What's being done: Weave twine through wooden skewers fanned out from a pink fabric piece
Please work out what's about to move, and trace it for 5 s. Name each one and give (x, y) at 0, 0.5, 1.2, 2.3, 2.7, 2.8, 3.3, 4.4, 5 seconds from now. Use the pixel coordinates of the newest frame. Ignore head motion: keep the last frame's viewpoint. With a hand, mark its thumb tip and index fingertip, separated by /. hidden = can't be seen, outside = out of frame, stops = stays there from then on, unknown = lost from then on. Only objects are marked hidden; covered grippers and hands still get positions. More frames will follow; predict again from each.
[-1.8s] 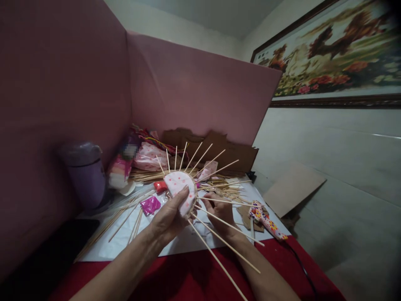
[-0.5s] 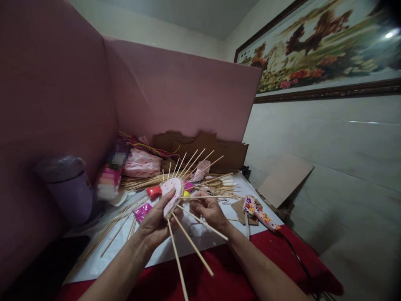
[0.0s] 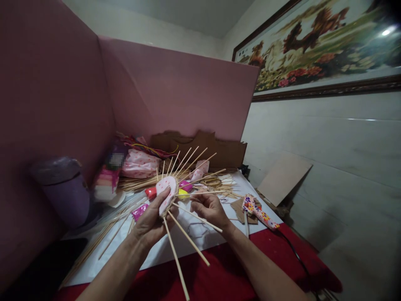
pink fabric semicircle with fanned wooden skewers: (167, 192) (163, 190) (162, 187) (169, 192) (159, 187) (156, 188) (157, 188) (164, 190) (162, 189)
brown jute twine: (194, 211) (193, 213) (194, 213) (198, 215) (207, 207) (206, 207) (200, 223) (196, 210) (201, 212)
left hand: (171, 191)/(174, 194) (168, 188)/(172, 192) (171, 189)/(173, 194) (180, 193)/(178, 199) (167, 188)/(169, 191) (165, 187)/(167, 190) (165, 186)/(167, 191) (175, 197)/(179, 199) (176, 197)/(176, 195)
right hand: (191, 202)/(191, 202) (191, 206)/(190, 210) (194, 201)/(191, 213) (196, 201)/(195, 206) (214, 183)/(213, 185) (210, 186)/(211, 188) (206, 248)/(202, 256) (194, 189)/(199, 199) (202, 198)/(205, 204)

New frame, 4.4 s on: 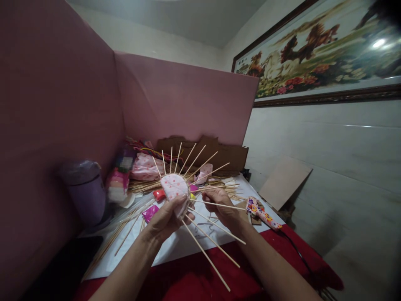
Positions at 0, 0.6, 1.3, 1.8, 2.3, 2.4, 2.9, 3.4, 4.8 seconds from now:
brown jute twine: (206, 209) (210, 211) (222, 208) (201, 201) (207, 201) (213, 203) (223, 205) (223, 205) (235, 224)
right hand: (204, 190)/(208, 199) (211, 198)/(214, 204) (225, 200)/(226, 205) (201, 194)/(203, 200) (206, 191)/(208, 196) (211, 191)/(213, 196) (232, 191)/(234, 196) (225, 190)/(226, 194) (242, 188)/(241, 191)

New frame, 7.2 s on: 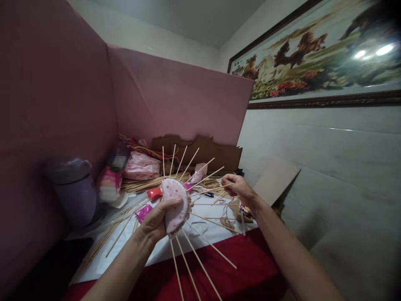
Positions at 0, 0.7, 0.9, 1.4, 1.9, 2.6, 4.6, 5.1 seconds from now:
pink fabric semicircle with fanned wooden skewers: (176, 202) (178, 206) (178, 208) (179, 217) (176, 212) (171, 209) (178, 219) (176, 216)
brown jute twine: (226, 219) (235, 205) (233, 208) hidden hidden (200, 207) (200, 201) (195, 207)
left hand: (181, 202)/(185, 198) (184, 207)/(187, 205) (184, 199)/(188, 201) (186, 207)/(191, 203) (181, 203)/(184, 201) (176, 200)/(178, 200) (187, 213)/(190, 210) (181, 209)/(185, 205)
right hand: (220, 180)/(225, 184) (229, 171)/(231, 175) (216, 180)/(218, 184) unknown

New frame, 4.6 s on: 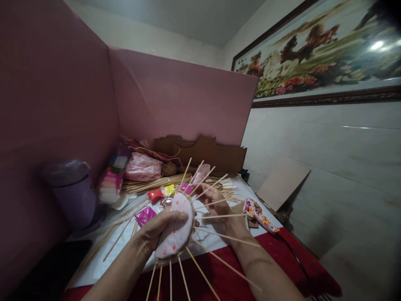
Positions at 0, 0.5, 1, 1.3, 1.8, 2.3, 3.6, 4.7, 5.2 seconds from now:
pink fabric semicircle with fanned wooden skewers: (177, 224) (175, 220) (171, 219) (170, 221) (171, 226) (172, 231) (174, 234) (173, 239) (178, 229)
brown jute twine: (200, 205) (195, 211) (214, 211) (226, 211) (224, 201) (193, 197) (217, 184) (187, 197) (182, 200)
left hand: (186, 217)/(190, 214) (180, 213)/(185, 209) (180, 210)/(184, 207) (180, 211)/(184, 209) (182, 218)/(186, 213) (184, 224)/(189, 216) (188, 216)/(191, 214) (188, 223)/(194, 214) (189, 203)/(184, 199)
right hand: (202, 186)/(197, 188) (188, 207)/(195, 216) unknown

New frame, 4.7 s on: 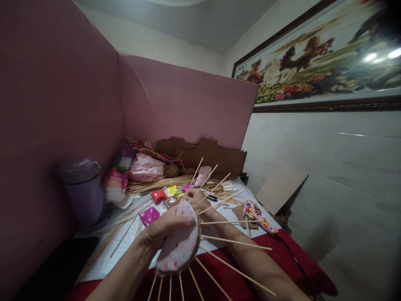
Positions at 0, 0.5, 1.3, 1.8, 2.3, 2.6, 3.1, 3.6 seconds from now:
pink fabric semicircle with fanned wooden skewers: (180, 235) (184, 226) (177, 183) (216, 179) (220, 179) (218, 180) (216, 184) (216, 186)
brown jute twine: (190, 197) (186, 200) (177, 205) (197, 204) (200, 201) (197, 202) (196, 205) (196, 207)
left hand: (194, 220)/(199, 212) (194, 201)/(189, 198) (164, 181)/(162, 183) (198, 181)/(201, 187) (203, 185)/(202, 196) (197, 185)/(194, 200) (197, 194)/(192, 208) (197, 201)/(199, 202)

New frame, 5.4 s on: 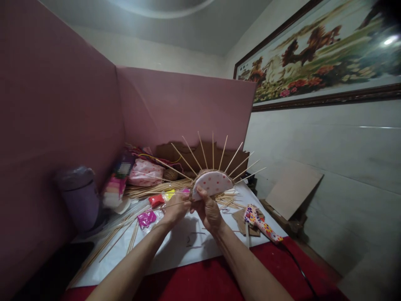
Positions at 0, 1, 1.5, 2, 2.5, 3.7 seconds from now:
pink fabric semicircle with fanned wooden skewers: (212, 183) (207, 182) (209, 183) (214, 181) (213, 180) (200, 187)
brown jute twine: (189, 206) (155, 237) (155, 239) (153, 237) (150, 234) hidden
left hand: (192, 202)/(193, 204) (181, 196)/(174, 204) (184, 197)/(181, 202) unknown
right hand: (198, 188)/(194, 191) (200, 188)/(196, 191) (203, 187)/(203, 191) (208, 185)/(209, 189) (207, 186)/(206, 190) (195, 196)/(192, 200)

